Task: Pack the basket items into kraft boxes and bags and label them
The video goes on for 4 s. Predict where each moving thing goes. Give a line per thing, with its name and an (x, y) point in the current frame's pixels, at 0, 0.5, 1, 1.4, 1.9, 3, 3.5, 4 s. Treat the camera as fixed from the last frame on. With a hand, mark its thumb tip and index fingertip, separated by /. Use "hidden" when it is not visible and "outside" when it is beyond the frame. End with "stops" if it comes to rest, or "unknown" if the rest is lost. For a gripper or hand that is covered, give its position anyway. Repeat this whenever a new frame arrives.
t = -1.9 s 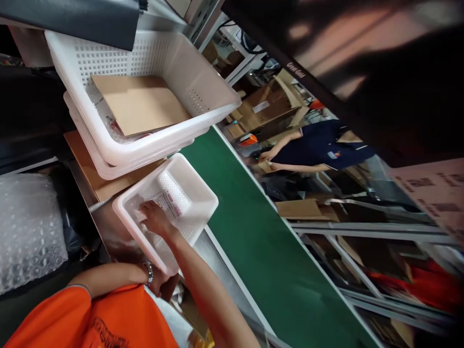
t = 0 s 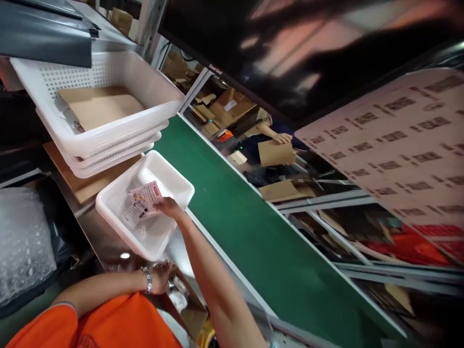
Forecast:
small kraft box: (176, 288) (178, 296) (175, 292) (173, 290) (177, 290) (168, 284) (172, 293) (176, 303)
pink printed card: (145, 199) (218, 263) (176, 282) (172, 283) hidden hidden hidden hidden
yellow tape dispenser: (208, 335) (208, 335) (208, 335) (208, 335) (208, 335) (208, 335) (210, 328) (218, 330)
left hand: (168, 290)/(175, 264) (164, 276)/(171, 262) (164, 273)/(170, 260) (163, 268)/(166, 261) (165, 304)/(166, 276) (171, 288)/(167, 250) (170, 275)/(172, 261) (180, 274)/(181, 276)
right hand: (153, 205)/(155, 206) (228, 287)/(216, 268) (186, 305)/(178, 285) (177, 302)/(170, 293) (171, 286)/(166, 289) (175, 299)/(181, 281) (201, 324)/(215, 326) (235, 347)/(229, 327)

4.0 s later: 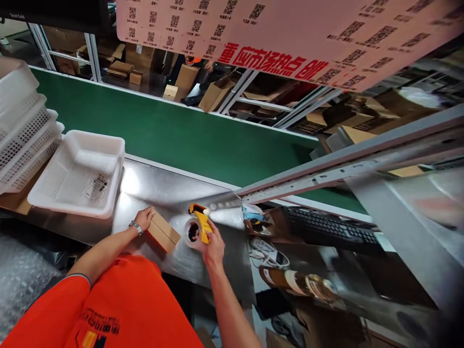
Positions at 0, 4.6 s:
small kraft box: (161, 232) (170, 220)
yellow tape dispenser: (198, 227) (206, 247)
left hand: (154, 212)/(157, 213) (153, 222)/(154, 219)
right hand: (205, 227)/(204, 220) (157, 231)/(164, 218)

